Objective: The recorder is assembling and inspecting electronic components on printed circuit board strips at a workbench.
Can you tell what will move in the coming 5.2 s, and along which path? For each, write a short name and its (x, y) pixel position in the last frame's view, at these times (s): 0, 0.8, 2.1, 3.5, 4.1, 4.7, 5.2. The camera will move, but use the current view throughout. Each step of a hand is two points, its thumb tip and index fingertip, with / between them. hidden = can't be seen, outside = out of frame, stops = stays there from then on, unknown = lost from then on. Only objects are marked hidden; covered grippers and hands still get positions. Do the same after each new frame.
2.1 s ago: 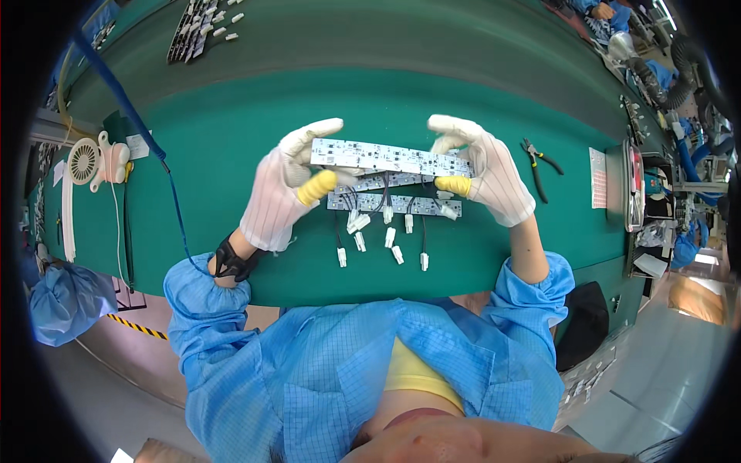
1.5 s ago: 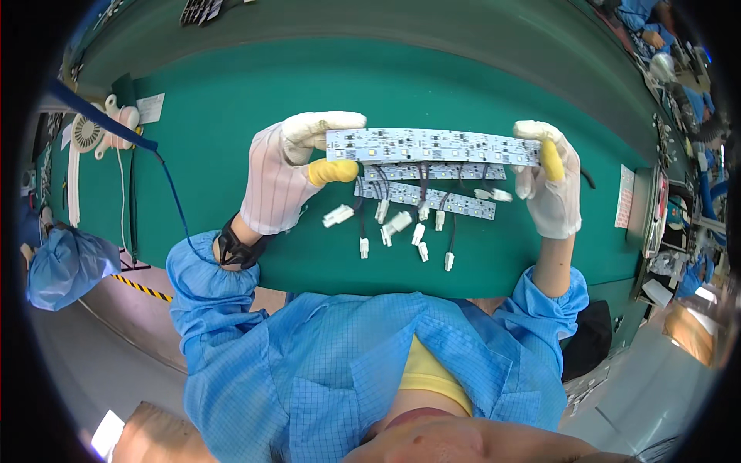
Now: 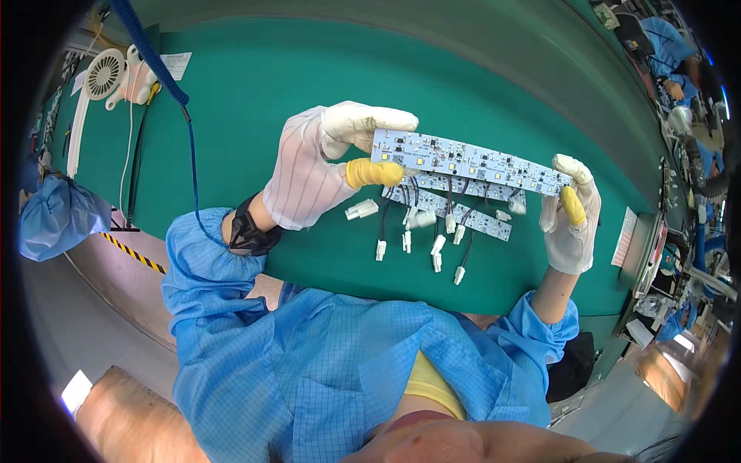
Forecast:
white LED circuit board strip with wire connectors: (472, 161) (475, 164) (485, 152) (479, 152) (472, 154) (466, 144) (471, 150)
left hand: (401, 185)/(404, 124) (387, 164)/(388, 103) (365, 95)/(367, 75) (380, 107)/(377, 77) (381, 145)/(385, 95) (383, 132)/(392, 84) (383, 103)/(379, 75)
right hand: (568, 186)/(558, 159) (566, 205)/(564, 168) (585, 225)/(547, 165) (565, 212)/(550, 164) (577, 204)/(549, 150) (555, 184)/(545, 153) (546, 206)/(543, 165)

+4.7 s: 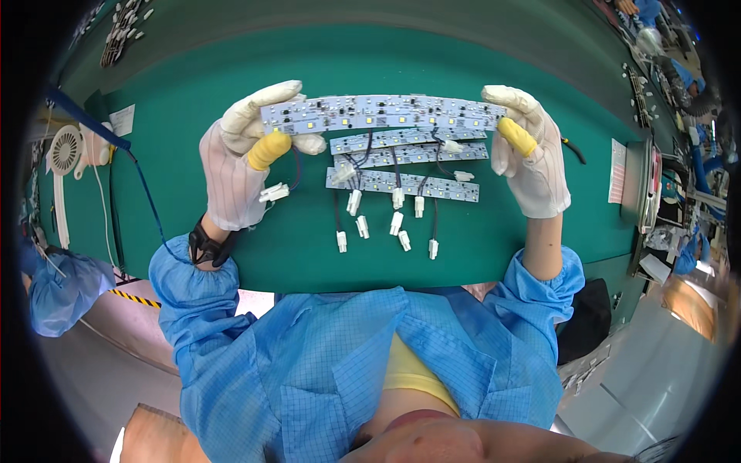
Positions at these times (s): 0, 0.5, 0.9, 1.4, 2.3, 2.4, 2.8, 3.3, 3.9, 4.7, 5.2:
white LED circuit board strip with wire connectors: (383, 112) (388, 117) (382, 113) (385, 105) (376, 112) (372, 107) (398, 114) (383, 116) (389, 116) (262, 84) (257, 81)
white LED circuit board strip with wire connectors: (403, 137) (403, 137) (403, 137) (403, 137) (403, 137) (403, 137) (403, 137) (403, 137) (403, 137) (413, 153) (404, 120)
left hand: (285, 129)/(290, 78) (290, 100)/(288, 73) (287, 138)/(291, 86) (284, 114)/(288, 76) (269, 102)/(275, 73) (267, 110)/(270, 73) (295, 121)/(316, 105) (289, 102)/(304, 89) (272, 109)/(306, 104) (222, 66)/(222, 39) (323, 145)/(326, 102)
right hand: (504, 127)/(486, 97) (496, 153)/(483, 110) (506, 121)/(485, 97) (513, 130)/(491, 94) (502, 140)/(482, 99) (496, 122)/(477, 96) (500, 110)/(480, 103) (502, 122)/(480, 123) (513, 111)/(489, 128) (472, 165)/(479, 131) (497, 115)/(484, 101)

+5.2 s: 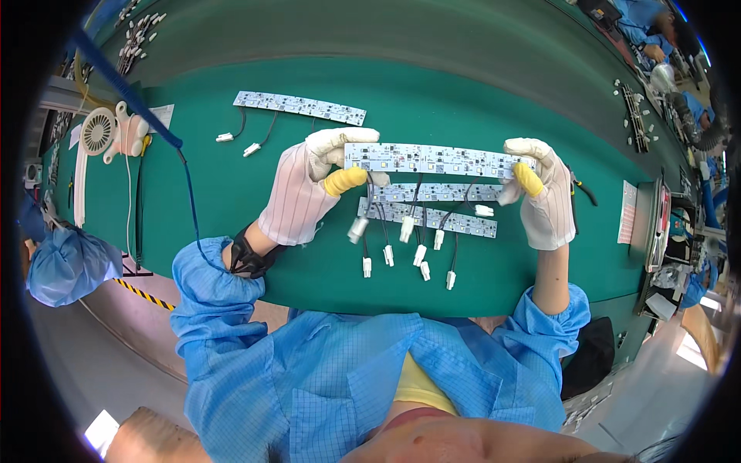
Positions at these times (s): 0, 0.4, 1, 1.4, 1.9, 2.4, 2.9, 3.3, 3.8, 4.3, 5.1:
white LED circuit board strip with wire connectors: (440, 160) (434, 160) (437, 161) (436, 165) (437, 158) (430, 152) (430, 161) (421, 145) (427, 147) stops
left hand: (364, 174)/(368, 134) (360, 186)/(363, 138) (340, 173)/(344, 131) (340, 181)/(345, 132) (323, 154)/(323, 110) (330, 145)/(324, 104) (353, 181)/(353, 129) (337, 146)/(336, 104) (339, 136)/(339, 100) (333, 152)/(346, 121) (319, 129)/(329, 112)
right hand: (519, 159)/(509, 145) (540, 162)/(523, 140) (535, 173)/(520, 151) (542, 178)/(524, 149) (550, 190)/(518, 146) (548, 188)/(512, 145) (547, 179)/(517, 139) (529, 173)/(512, 141) (533, 182)/(514, 145) (539, 152)/(508, 132) (533, 150)/(508, 172)

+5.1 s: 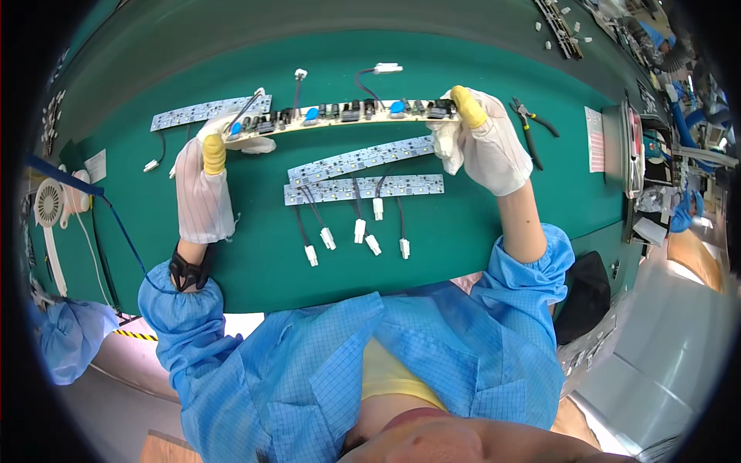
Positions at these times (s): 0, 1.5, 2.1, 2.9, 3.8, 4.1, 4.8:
white LED circuit board strip with wire connectors: (342, 113) (215, 94) stops
white LED circuit board strip with wire connectors: (361, 159) (353, 128) (346, 123) (337, 127) (330, 127) (330, 128) (321, 155)
left hand: (224, 133)/(233, 111) (276, 170)/(269, 123) (248, 179)/(251, 118) (232, 169)/(226, 116) (210, 151)/(212, 110) (205, 150)/(213, 115) (200, 200)/(192, 148)
right hand: (462, 89)/(440, 120) (464, 96)/(436, 71) (473, 112)/(440, 84) (466, 122)/(442, 86) (461, 131)/(433, 92) (459, 133)/(435, 102) (460, 136)/(435, 101)

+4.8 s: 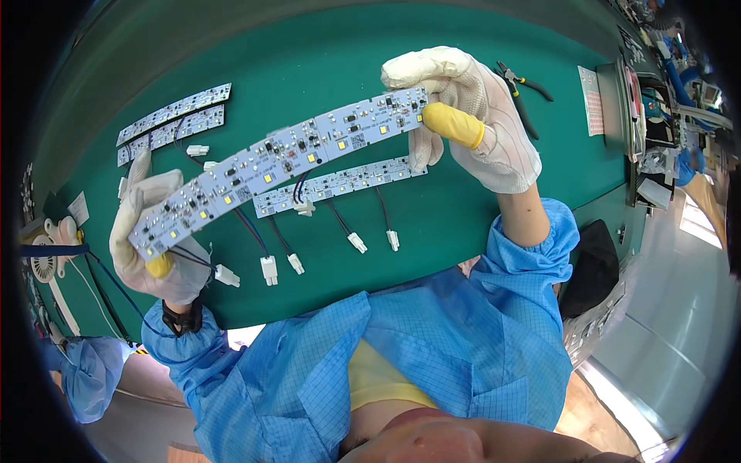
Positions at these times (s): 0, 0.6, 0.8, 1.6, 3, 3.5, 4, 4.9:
white LED circuit board strip with wire connectors: (276, 159) (254, 205) (227, 173) (210, 102) (168, 118) (273, 130) (300, 147) (288, 150)
short LED circuit board segment: hidden (402, 47) outside hidden hidden hidden hidden hidden
bunch of LED circuit board strips: outside outside outside outside (329, 119) (325, 141) stops
white LED circuit board strip with wire connectors: hidden hidden hidden hidden (322, 90) (304, 99) stops
left hand: (158, 238)/(141, 184) (207, 258)/(201, 248) (160, 208)/(174, 177) (129, 145)/(138, 119) (99, 182)/(118, 121) (197, 184)/(207, 122) (246, 218)/(220, 150) (212, 210)/(198, 137)
right hand: (430, 114)/(394, 75) (397, 59)/(409, 28) (571, 27)/(579, 11) (679, 161)/(680, 169) (413, 129)/(361, 73) (365, 150)/(341, 68) (401, 121)/(382, 74) (394, 138)/(376, 78)

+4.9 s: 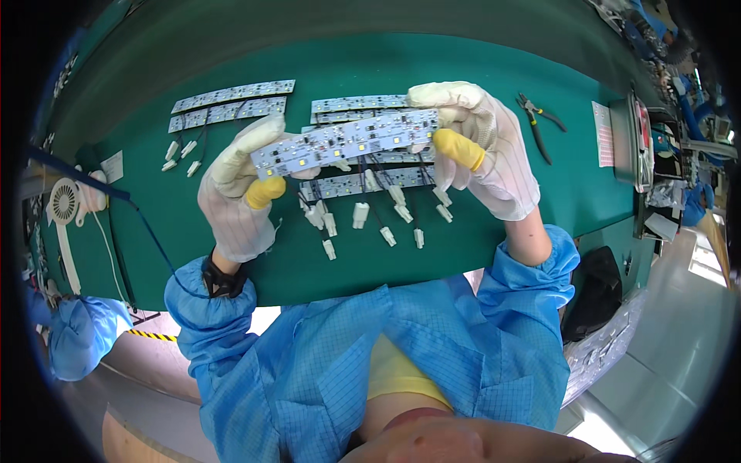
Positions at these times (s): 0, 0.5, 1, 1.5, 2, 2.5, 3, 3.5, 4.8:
white LED circuit board strip with wire connectors: (345, 141) (339, 136) (347, 139) (345, 134) (348, 139) (235, 85) (216, 85) stops
white LED circuit board strip with wire connectors: (368, 103) (368, 103) (368, 103) (368, 103) (368, 103) (368, 103) (383, 49) (348, 127) (352, 123)
left hand: (274, 177)/(265, 119) (268, 171)/(264, 115) (277, 176)/(279, 122) (273, 173)/(278, 123) (269, 150)/(283, 122) (186, 95)/(197, 78) (205, 127)/(227, 79) (297, 174)/(284, 115) (243, 147)/(244, 108)
right hand: (432, 140)/(419, 95) (429, 144)/(412, 99) (436, 139)/(423, 98) (431, 111)/(407, 98) (444, 115)/(415, 133) (460, 85)/(460, 46) (472, 84)/(460, 72) (462, 92)/(444, 77) (467, 128)/(446, 93)

